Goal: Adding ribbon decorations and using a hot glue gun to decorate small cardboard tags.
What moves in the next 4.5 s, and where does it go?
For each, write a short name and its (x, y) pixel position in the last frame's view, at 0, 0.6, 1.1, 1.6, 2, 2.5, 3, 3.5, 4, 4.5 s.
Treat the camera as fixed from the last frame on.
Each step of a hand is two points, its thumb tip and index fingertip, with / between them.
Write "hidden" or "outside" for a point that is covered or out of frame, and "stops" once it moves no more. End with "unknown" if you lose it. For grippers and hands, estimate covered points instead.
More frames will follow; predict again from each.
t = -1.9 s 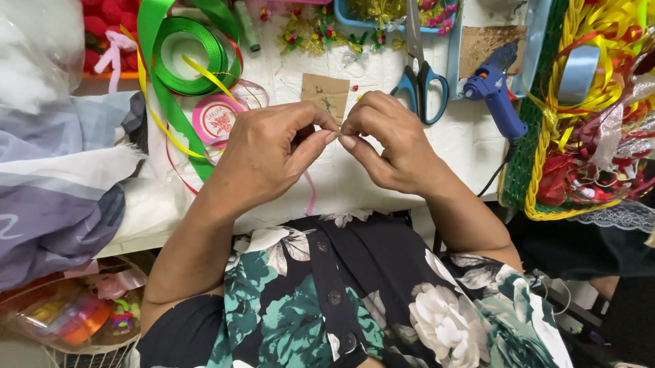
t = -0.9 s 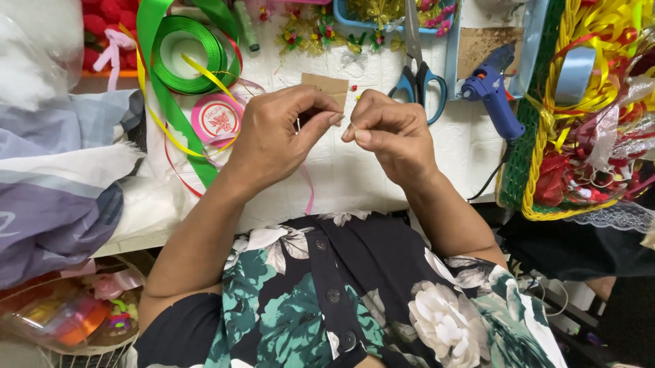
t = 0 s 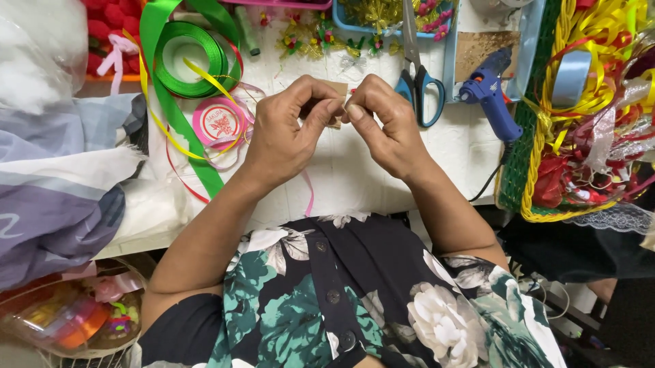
sewing needle with thread: (344, 105) (347, 106) (348, 104) (349, 100) (354, 97) (347, 98) (338, 98) (344, 107) (349, 117) (354, 128)
left hand: (337, 98)/(343, 107) (341, 107)/(346, 103) (345, 106)/(348, 102) (345, 105)/(346, 104) (342, 100)/(344, 100) (342, 102)/(342, 102) (332, 93)/(334, 99) (316, 88)/(312, 95) (335, 110)/(338, 100) (344, 129)/(351, 129)
right hand: (351, 104)/(343, 119) (349, 107)/(352, 110) (359, 104)/(358, 110) (353, 97)/(362, 100) (367, 88)/(366, 98) (351, 100)/(367, 98) (351, 101)/(343, 103) (388, 112)/(384, 119) (380, 119)/(375, 138) (361, 123)/(356, 145)

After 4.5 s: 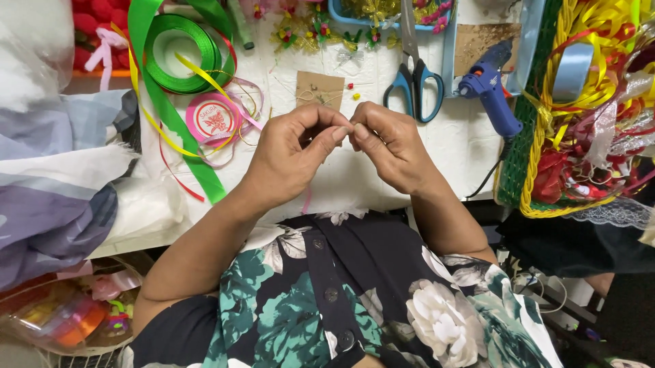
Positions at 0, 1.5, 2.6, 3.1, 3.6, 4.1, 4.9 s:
sewing needle with thread: (351, 126) (266, 122) (268, 123) (267, 124) (266, 125) (276, 113) (297, 85)
left hand: (340, 127)/(348, 127) (281, 139)/(274, 147) (246, 129)/(249, 123) (266, 107)/(270, 98) (253, 88)/(260, 76) (288, 96)/(273, 86) (289, 83)/(281, 89)
right hand: (358, 120)/(352, 143) (355, 98)/(352, 109) (363, 87)/(360, 88) (311, 101)/(311, 102) (307, 86)/(311, 92) (319, 78)/(318, 79) (330, 112)/(304, 106)

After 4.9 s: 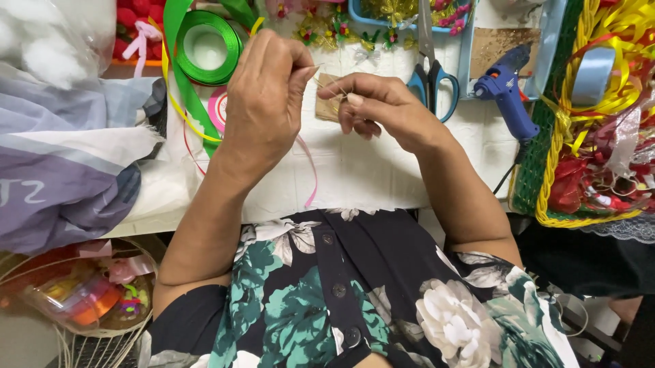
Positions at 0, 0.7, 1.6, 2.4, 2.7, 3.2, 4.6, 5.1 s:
small cardboard tag: (329, 100) (329, 100) (329, 100) (329, 100) (329, 100) (329, 100) (348, 79) (344, 79)
thin gold cord: (336, 92) (350, 88) (371, 100) (335, 64) (339, 51) (293, 42) stops
sewing needle with thread: (316, 67) (261, 57) (200, 38) (270, 102) (302, 74) hidden hidden hidden
left hand: (308, 63)/(301, 72) (254, 61)/(246, 46) (199, 52)/(176, 30) (268, 116)/(255, 105) (298, 76)/(289, 70) (357, 101)/(360, 88) (355, 110)/(353, 115) (360, 116)/(354, 111)
right hand: (346, 101)/(322, 96) (420, 64)/(410, 74) (446, 89)/(429, 104) outside/(271, 6) (341, 74)/(283, 79) (470, 138)/(464, 153) (426, 129)/(427, 110) (573, 122)/(594, 101)

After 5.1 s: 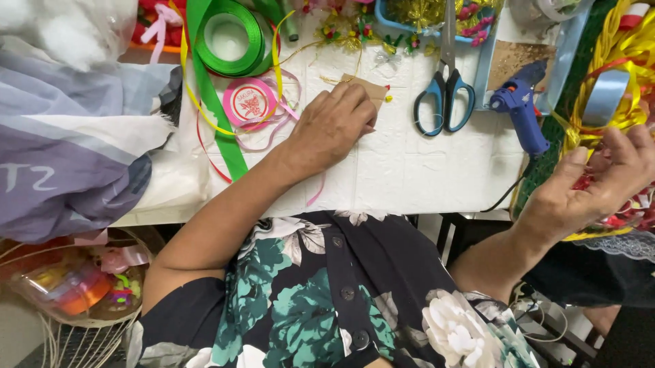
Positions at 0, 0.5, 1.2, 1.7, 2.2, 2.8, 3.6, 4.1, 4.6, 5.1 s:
blue hot glue gun: (520, 104) (520, 104) (520, 104) (520, 104) (520, 104) (520, 104) (520, 104) (523, 98) (521, 98) (460, 145)
thin pink ribbon: (320, 187) (323, 182) (364, 124) (377, 44) (378, 76) (352, 115) (379, 89) (386, 105) (378, 107) (369, 101)
left hand: (369, 123)/(364, 118) (356, 93)/(352, 94) (336, 115)/(330, 113) (343, 63)/(339, 66) (365, 82)/(362, 56) (353, 84)/(353, 82) (362, 105)/(354, 77) (348, 116)/(365, 108) (344, 123)/(342, 114) (341, 120)/(336, 113)
right hand: (579, 148)/(602, 130) (513, 141)/(517, 126) (397, 112)/(388, 99) (387, 50)/(360, 35) (362, 80)/(363, 93) (352, 97)/(355, 108) (382, 67)/(380, 75) (524, 117)/(528, 109) (520, 123)/(540, 106) (471, 179)/(471, 178)

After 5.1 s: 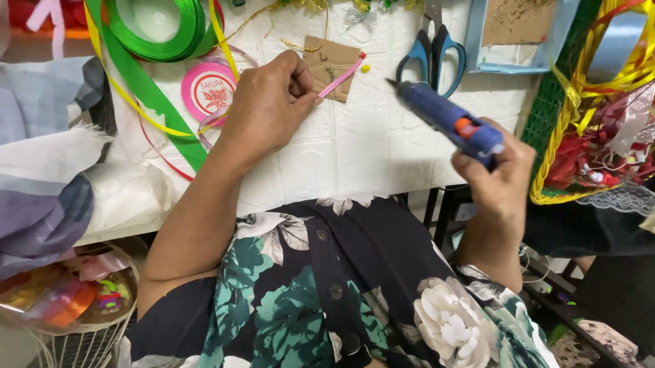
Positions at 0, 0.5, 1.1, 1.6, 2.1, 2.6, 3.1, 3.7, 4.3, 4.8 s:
blue hot glue gun: (450, 120) (389, 116) (389, 112) (390, 111) (393, 110) (387, 115) (396, 117) (383, 120) (379, 122) (389, 118)
right hand: (463, 157)/(463, 155) (396, 145)/(402, 131) (396, 140)/(403, 122) (397, 139)/(404, 124) (398, 138)/(407, 129) (395, 143)/(406, 136) (399, 145)/(407, 126) (391, 146)/(406, 141) (387, 149)/(395, 132) (396, 144)/(410, 144)

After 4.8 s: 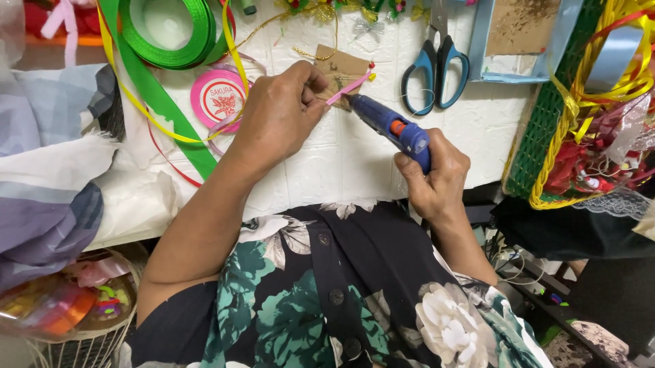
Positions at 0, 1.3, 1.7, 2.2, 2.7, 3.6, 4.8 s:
blue hot glue gun: (395, 127) (510, 74) stops
left hand: (321, 104)/(319, 91) (335, 103)/(331, 84) (333, 100)/(335, 80) (332, 97)/(338, 95) (329, 90)/(339, 82) (328, 89)/(338, 82) (341, 103)/(346, 102)
right hand: (402, 152)/(414, 152) (523, 110)/(537, 92) (396, 83)/(391, 75) (385, 64)/(386, 74) (356, 87)/(349, 89) (352, 96)/(336, 82) (351, 77)/(358, 91)

